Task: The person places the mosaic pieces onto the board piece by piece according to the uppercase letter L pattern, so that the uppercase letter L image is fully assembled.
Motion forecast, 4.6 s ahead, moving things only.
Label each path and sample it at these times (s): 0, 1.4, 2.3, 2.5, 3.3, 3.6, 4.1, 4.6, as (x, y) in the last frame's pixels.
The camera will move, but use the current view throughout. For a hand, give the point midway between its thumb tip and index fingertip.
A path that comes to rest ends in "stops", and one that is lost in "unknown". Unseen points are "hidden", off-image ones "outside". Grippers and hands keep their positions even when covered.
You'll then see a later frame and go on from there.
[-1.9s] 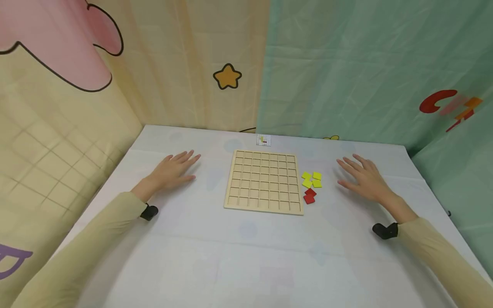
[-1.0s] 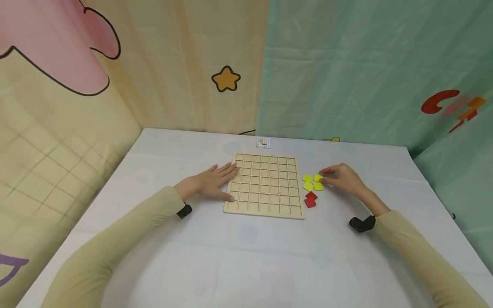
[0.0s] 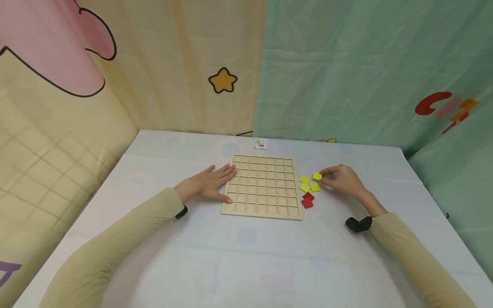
yellow square tile: (317, 176) (258, 164) (253, 165) stops
right hand: (320, 178) (259, 166) (254, 166) (254, 166) (268, 161) (284, 164) (309, 174) (318, 186)

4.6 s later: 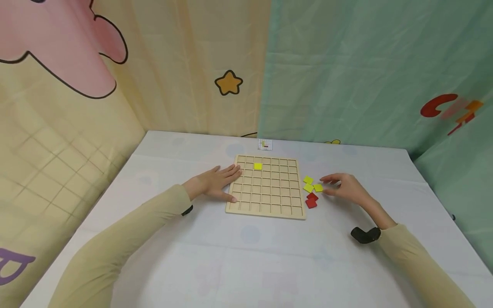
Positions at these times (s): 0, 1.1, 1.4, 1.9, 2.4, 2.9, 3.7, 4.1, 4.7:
yellow square tile: (318, 188) (318, 189) (320, 187) (316, 180) (296, 176) (273, 173) (258, 173) stops
right hand: (321, 187) (321, 191) (322, 190) (319, 183) (297, 177) (275, 175) (258, 173) stops

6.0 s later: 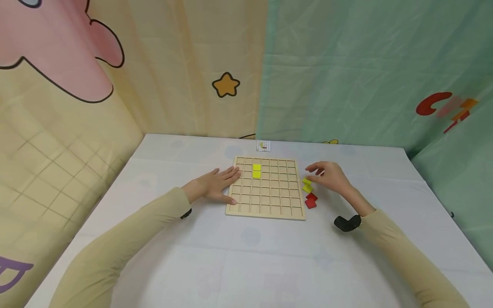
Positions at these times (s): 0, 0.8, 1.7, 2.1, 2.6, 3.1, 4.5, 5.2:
yellow square tile: (307, 188) (307, 187) (314, 186) (313, 186) (314, 184) (294, 176) (257, 182) (256, 182)
right hand: (306, 174) (310, 191) (318, 189) (317, 189) (318, 186) (298, 178) (259, 183) (259, 181)

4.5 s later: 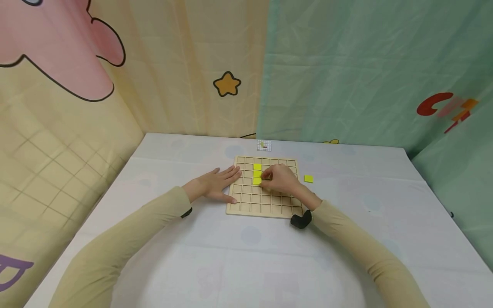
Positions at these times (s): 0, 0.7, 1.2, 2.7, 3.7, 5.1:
yellow square tile: (309, 179) (309, 179) hidden (309, 178) (300, 178) (259, 185)
right hand: (259, 182) (260, 181) (282, 174) (309, 180) (301, 180) (259, 187)

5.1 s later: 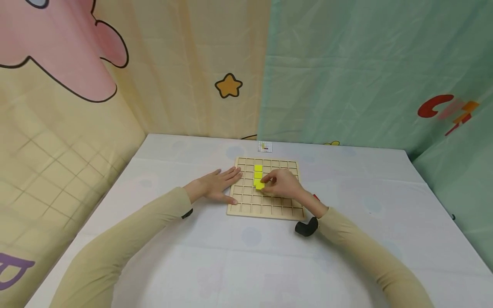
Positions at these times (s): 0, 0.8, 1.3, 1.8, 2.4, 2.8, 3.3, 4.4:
red square tile: (312, 205) (312, 205) (312, 205) (312, 205) (312, 205) (312, 205) (311, 204) (296, 191)
right hand: (260, 188) (257, 192) (259, 188) (282, 180) (309, 193) (312, 203) (312, 204) (297, 194)

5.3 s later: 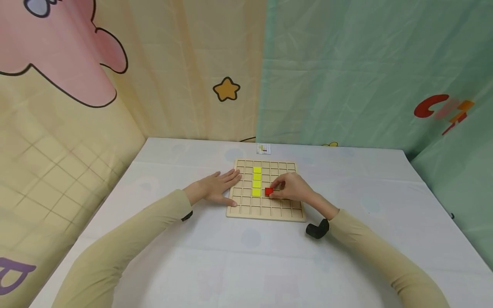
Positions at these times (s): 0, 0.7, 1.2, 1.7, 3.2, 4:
red square tile: (313, 200) (313, 200) (313, 200) (313, 200) (306, 189) (278, 191)
right hand: (269, 194) (267, 194) (289, 192) (309, 198) (307, 191) (278, 194)

